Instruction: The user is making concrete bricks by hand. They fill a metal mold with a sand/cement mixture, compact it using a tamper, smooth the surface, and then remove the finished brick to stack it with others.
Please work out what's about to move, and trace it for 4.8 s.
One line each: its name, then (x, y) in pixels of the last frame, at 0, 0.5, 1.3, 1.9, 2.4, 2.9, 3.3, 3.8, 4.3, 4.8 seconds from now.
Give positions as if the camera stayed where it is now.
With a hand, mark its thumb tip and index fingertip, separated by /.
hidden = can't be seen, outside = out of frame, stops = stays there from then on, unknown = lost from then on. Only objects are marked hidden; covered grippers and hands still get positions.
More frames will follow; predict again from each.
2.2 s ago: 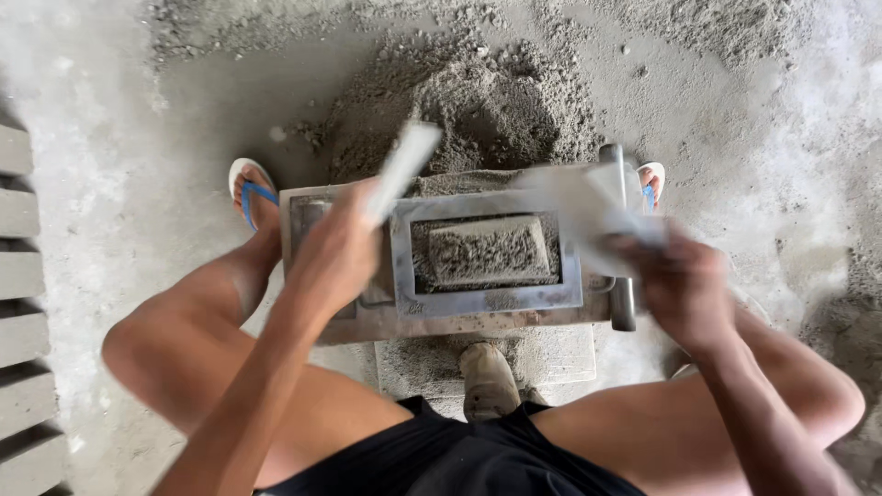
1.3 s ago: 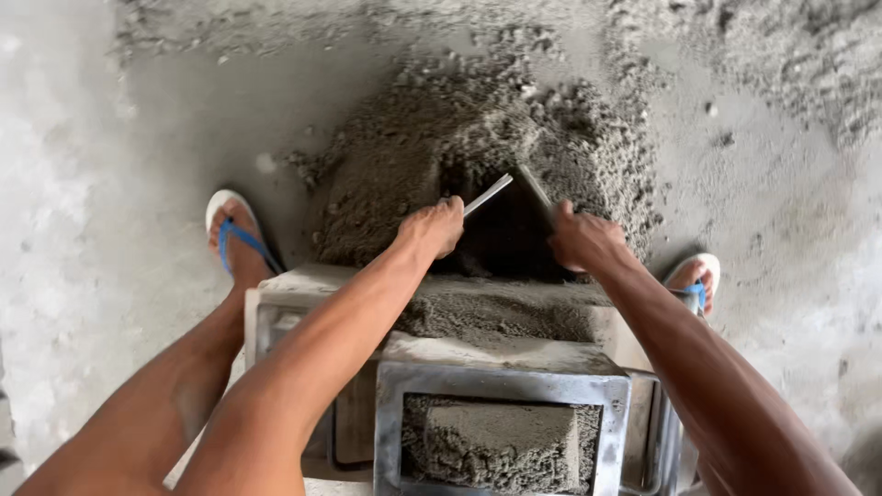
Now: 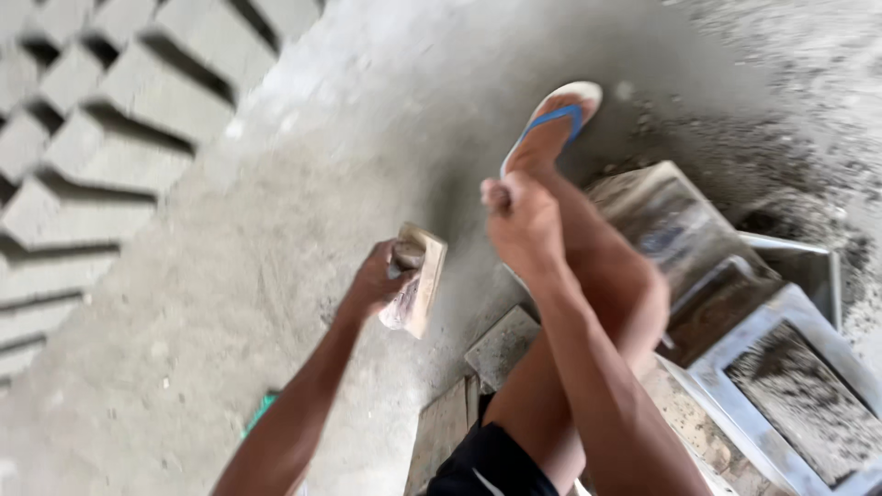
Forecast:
wooden tamper block: (415, 280) outside outside outside outside outside outside outside outside outside
steel pipe: (880, 494) (880, 494) outside outside outside outside outside outside (851, 495) (873, 480)
left hand: (421, 287)/(406, 256) outside outside (783, 436)/(862, 377) (763, 415)/(842, 365) (767, 421)/(843, 366) (767, 418)/(840, 365) (848, 477)/outside (841, 471)/(862, 416) (871, 397)/outside
right hand: (501, 201)/(505, 216) outside outside outside outside outside outside outside outside outside

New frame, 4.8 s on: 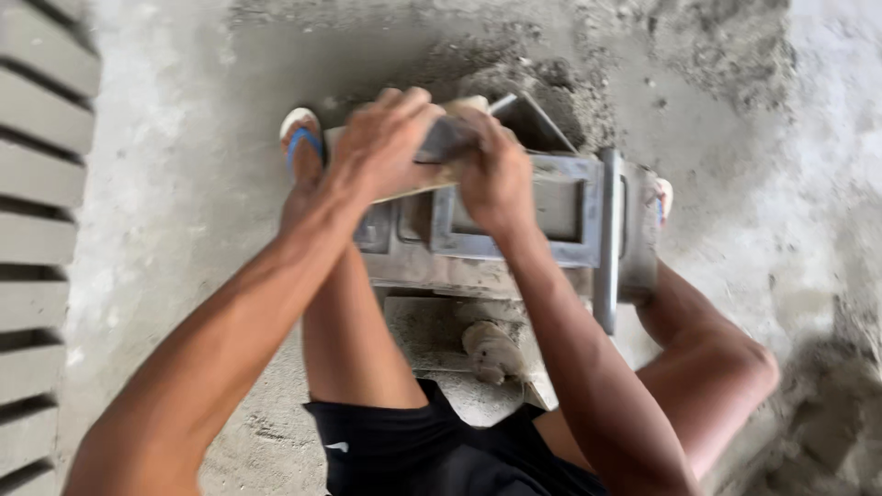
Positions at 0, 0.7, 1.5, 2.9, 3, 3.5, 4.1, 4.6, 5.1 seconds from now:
wooden tamper block: (420, 149) (298, 380) hidden hidden hidden hidden hidden hidden hidden
flat rectangular metal scraper: hidden hidden hidden (692, 381) (718, 400) outside (684, 242) (697, 157) (544, 201)
left hand: (456, 189)/(443, 134) (300, 382)/(272, 369) (530, 211)/(546, 175) outside/(828, 357) outside/(829, 349) outside/(853, 317) (535, 188)/(533, 163) (468, 179)/(475, 155) (476, 181)/(482, 152)
right hand: (475, 161)/(461, 119) (245, 357)/(234, 348) (551, 198)/(564, 165) (652, 365)/(643, 365) (678, 374)/(669, 374) (807, 415)/(810, 428) (631, 269)/(643, 270) (682, 201)/(685, 194) (537, 224)/(590, 192)

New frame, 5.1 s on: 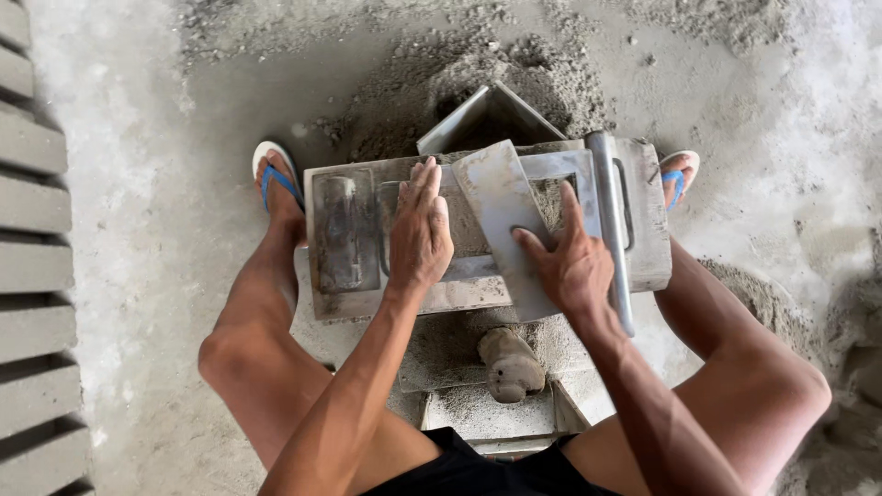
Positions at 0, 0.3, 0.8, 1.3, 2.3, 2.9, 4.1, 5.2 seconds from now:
flat rectangular metal scraper: (513, 229) (569, 208) (567, 129) (523, 187) (611, 199) (569, 197) outside (827, 311)
left hand: (441, 211)/(441, 175) (470, 210)/(464, 174) (462, 203)/(454, 166) (422, 217)/(423, 178) (464, 206)/(462, 170) (458, 204)/(451, 169) outside (383, 230)/(354, 227)
right hand: (516, 242)/(567, 194) (570, 214)/(617, 155) (582, 152)/(590, 134) (552, 203)/(563, 186) (620, 215)/(648, 187) (574, 223)/(591, 218) outside (480, 237)/(459, 218)

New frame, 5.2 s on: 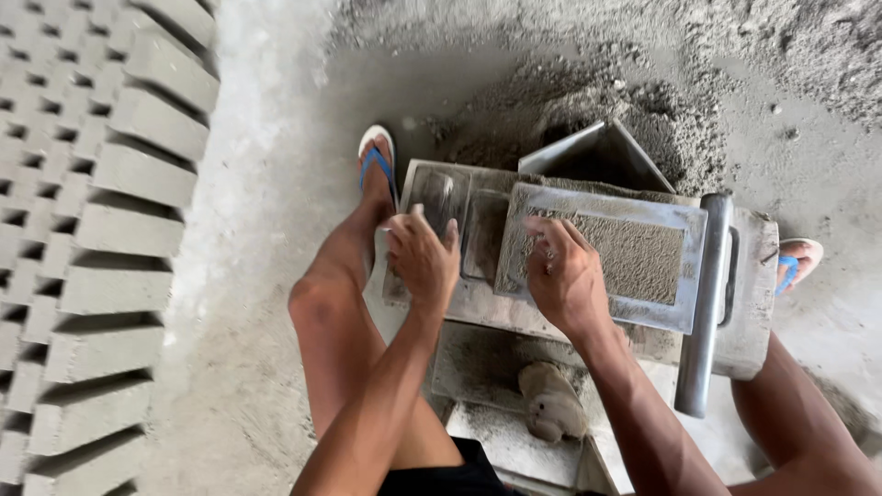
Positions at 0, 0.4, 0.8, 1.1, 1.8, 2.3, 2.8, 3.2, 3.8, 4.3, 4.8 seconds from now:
steel pipe: (704, 303) (704, 303) (707, 305) (698, 307) (707, 334) (690, 294) (619, 312) (630, 302) (649, 321) (705, 269) (613, 323)
flat rectangular metal scraper: outside (879, 450) stops
dark metal press plate with handle: (430, 220) (428, 223) (492, 235) (589, 259) (594, 251) (591, 253) (590, 253) (596, 242) (592, 257) (584, 256) (590, 261)
left hand: (456, 229)/(431, 219) (456, 214)/(419, 219) (530, 243)/(501, 212) (636, 293)/(621, 249) (653, 291)/(644, 233) (581, 306)/(579, 221) (571, 303)/(565, 221) (568, 297)/(569, 220) (567, 303)/(568, 225) (560, 297)/(561, 227) (557, 294)/(556, 225)
right hand: (549, 260)/(533, 236) (579, 282)/(571, 264) (744, 328)/(716, 333) (739, 324)/(714, 326) (758, 340)/(763, 323) (684, 290)/(670, 294) (617, 286)/(607, 299) (620, 266)/(601, 301) (646, 284)/(625, 316) (673, 280)/(659, 294) (619, 291)/(605, 310)

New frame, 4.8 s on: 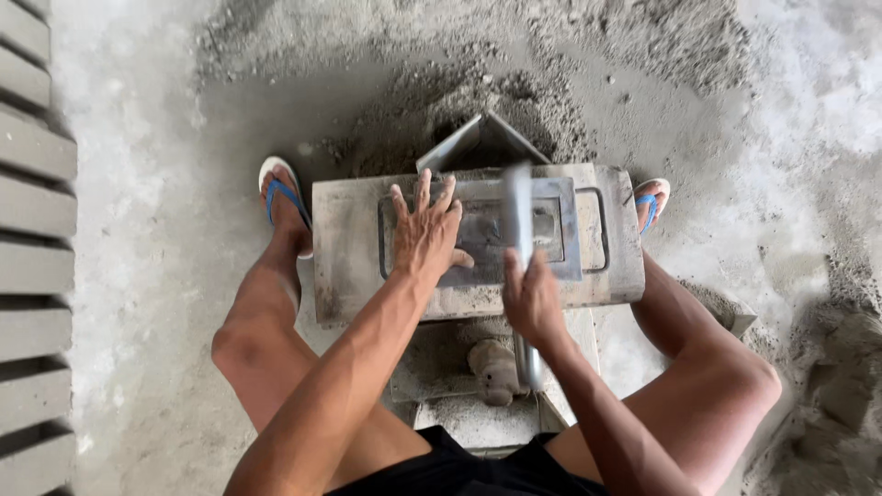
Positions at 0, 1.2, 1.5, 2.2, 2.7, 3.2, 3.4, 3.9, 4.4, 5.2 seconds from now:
steel pipe: (521, 276) (640, 231) (621, 222) (621, 237) stops
dark metal press plate with handle: (496, 231) (501, 227) (501, 227) (526, 358) (539, 393) (539, 393) (539, 393) (532, 396) (537, 390) (366, 253)
metal brick mold with handles: (496, 231) (496, 236) (499, 232) (521, 359) (508, 360) (499, 354) stops
left hand: (474, 266)/(458, 207) (398, 191)/(393, 206) (400, 189)/(392, 205) (434, 288)/(430, 301) (422, 338)/(429, 352) (438, 334)/(443, 350) (536, 380)/(523, 377) (567, 443)/(550, 391) (570, 434)/(549, 389) (396, 253)/(359, 245)
right hand: (517, 247)/(513, 267) (626, 220)/(644, 239) (619, 227)/(636, 219) (637, 337)/(624, 335) (588, 333)/(586, 344) (639, 355)/(622, 340) (643, 404)/(631, 369) (630, 431)/(622, 385) (628, 433)/(617, 389) (447, 259)/(432, 234)

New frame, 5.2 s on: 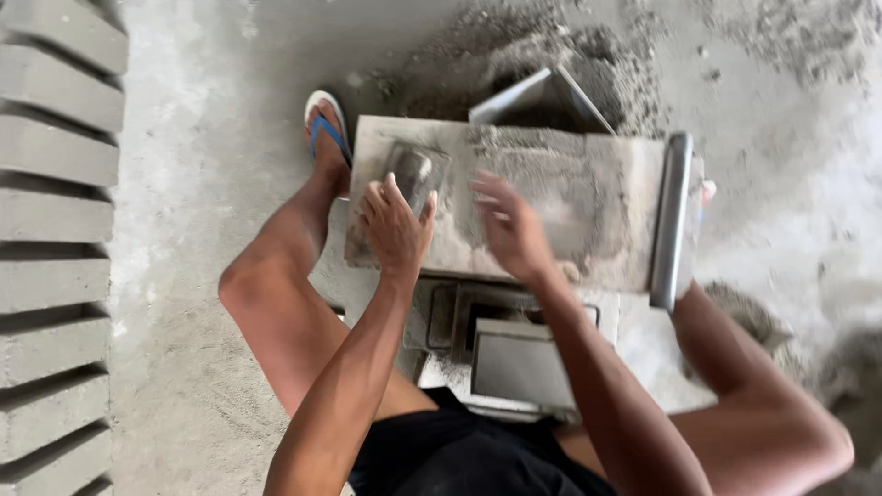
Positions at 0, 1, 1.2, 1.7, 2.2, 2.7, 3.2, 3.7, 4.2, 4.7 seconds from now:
dark metal press plate with handle: (404, 200) (383, 174) (383, 174) hidden hidden hidden hidden hidden hidden hidden
fresh concrete brick: (526, 366) (558, 289) (511, 65) hidden hidden hidden hidden hidden hidden hidden
left hand: (434, 205)/(398, 190) (437, 231)/(471, 246) (254, 79)/(356, 109) unknown
right hand: (489, 220)/(478, 191) (639, 263)/(613, 272) outside/(631, 34) unknown

